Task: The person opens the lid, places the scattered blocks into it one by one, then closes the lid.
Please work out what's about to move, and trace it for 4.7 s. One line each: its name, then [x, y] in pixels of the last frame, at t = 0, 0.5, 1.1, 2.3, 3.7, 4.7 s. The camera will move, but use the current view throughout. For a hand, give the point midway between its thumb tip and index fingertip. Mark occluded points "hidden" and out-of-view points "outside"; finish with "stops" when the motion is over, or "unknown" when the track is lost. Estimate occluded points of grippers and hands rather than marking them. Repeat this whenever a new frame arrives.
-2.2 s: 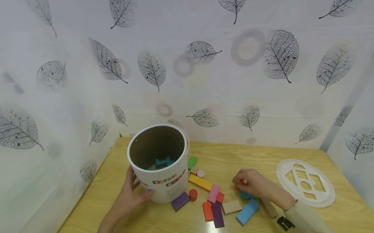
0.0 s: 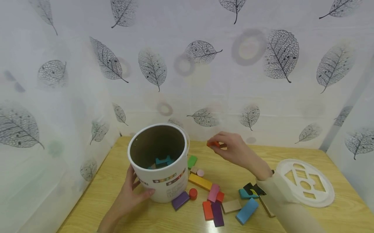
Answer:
small orange-red block: [213, 144] [198, 132] [175, 131] hidden hidden hidden
long plain wooden block: [268, 207] hidden hidden hidden [268, 203] [265, 193]
right hand: [209, 148] [194, 136] [171, 135] [168, 136] [262, 204] [266, 194]

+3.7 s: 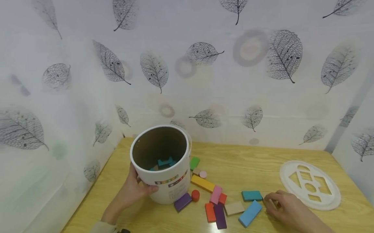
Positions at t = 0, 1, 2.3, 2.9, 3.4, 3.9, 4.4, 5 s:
long plain wooden block: [271, 205] [268, 195] [230, 158] [214, 145] [194, 135] [176, 131] [163, 133] hidden
right hand: [265, 206] [269, 197] [230, 159] [214, 148] [195, 138] [176, 135] [164, 137] [162, 138]

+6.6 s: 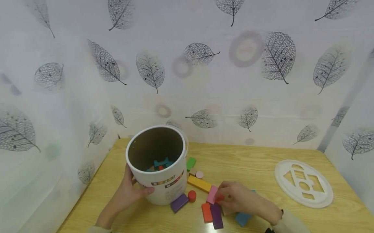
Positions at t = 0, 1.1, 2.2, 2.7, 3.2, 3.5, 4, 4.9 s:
red rectangular block: [219, 197] [227, 193] [207, 142] [187, 132] [168, 136] [160, 138] [157, 137] hidden
right hand: [217, 204] [226, 200] [208, 148] [188, 138] [169, 142] [160, 145] [157, 144] [194, 136]

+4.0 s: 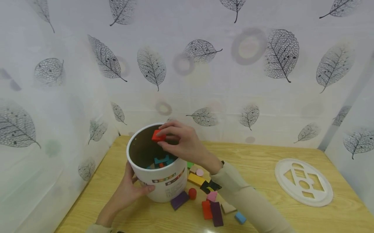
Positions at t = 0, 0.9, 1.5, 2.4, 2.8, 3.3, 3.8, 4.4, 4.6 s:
green block: [190, 164] [190, 164] [192, 160] [207, 163] [211, 155] [211, 147] [203, 132] [182, 129] [175, 131]
right hand: [158, 142] [195, 134] [197, 165] [205, 166] [208, 157] [208, 149] [198, 135] [179, 134] [171, 135]

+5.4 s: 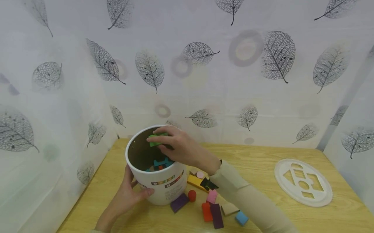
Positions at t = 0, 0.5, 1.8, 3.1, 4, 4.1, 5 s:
teal rectangular block: hidden hidden [247, 194] [250, 192] [242, 171] [239, 166] [215, 145]
right hand: [153, 146] [155, 145] [243, 194] [245, 193] [237, 171] [235, 167] [212, 148]

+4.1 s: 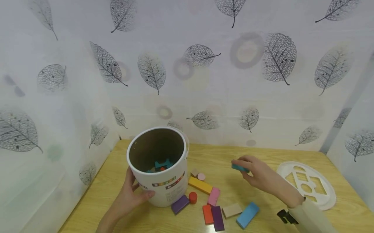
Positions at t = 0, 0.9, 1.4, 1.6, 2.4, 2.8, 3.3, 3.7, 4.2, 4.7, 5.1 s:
teal rectangular block: [240, 168] [215, 147] [192, 138] [181, 136] [156, 140] [156, 140] hidden hidden hidden hidden hidden
light blue rectangular block: [248, 215] [248, 215] [248, 215] [248, 215] [248, 215] [248, 215] [248, 215] [248, 215] [248, 215] [250, 216] [256, 206]
right hand: [236, 168] [212, 149] [189, 142] [178, 141] [153, 144] [153, 144] [157, 142] [190, 147] [230, 188] [252, 220] [255, 210]

